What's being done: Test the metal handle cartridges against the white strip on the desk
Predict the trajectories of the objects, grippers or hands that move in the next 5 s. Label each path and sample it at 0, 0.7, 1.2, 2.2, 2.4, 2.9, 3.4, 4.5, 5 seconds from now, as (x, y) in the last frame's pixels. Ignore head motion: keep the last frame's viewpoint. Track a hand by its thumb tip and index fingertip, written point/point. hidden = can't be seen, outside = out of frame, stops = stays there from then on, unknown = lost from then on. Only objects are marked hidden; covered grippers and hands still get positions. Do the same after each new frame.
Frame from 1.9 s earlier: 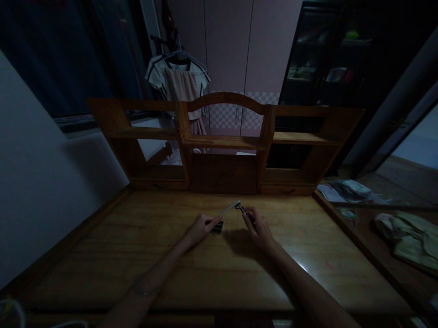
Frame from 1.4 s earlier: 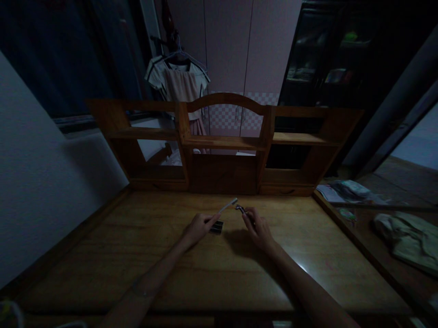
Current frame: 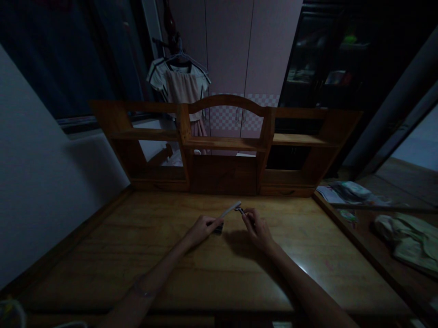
white toothbrush: (224, 213) (223, 210) (224, 213) (224, 212) (222, 211) (223, 213) (225, 213) (186, 272) (186, 272)
metal razor handle: (244, 213) (246, 211) (245, 212) (246, 212) (245, 212) (245, 212) (247, 212) (253, 210) (255, 208)
left hand: (222, 219)/(220, 230) (220, 217)/(214, 230) (220, 218)/(216, 230) (220, 218)/(216, 231) (219, 216)/(214, 230) (220, 218)/(218, 230) (221, 220)/(221, 228) (197, 231)/(198, 235) unknown
right hand: (246, 219)/(244, 214) (247, 218)/(244, 215) (246, 218)/(244, 215) (247, 219)/(244, 216) (246, 218)/(244, 216) (246, 218)/(244, 216) (249, 218)/(245, 215) (254, 214)/(250, 212) (256, 214)/(253, 212)

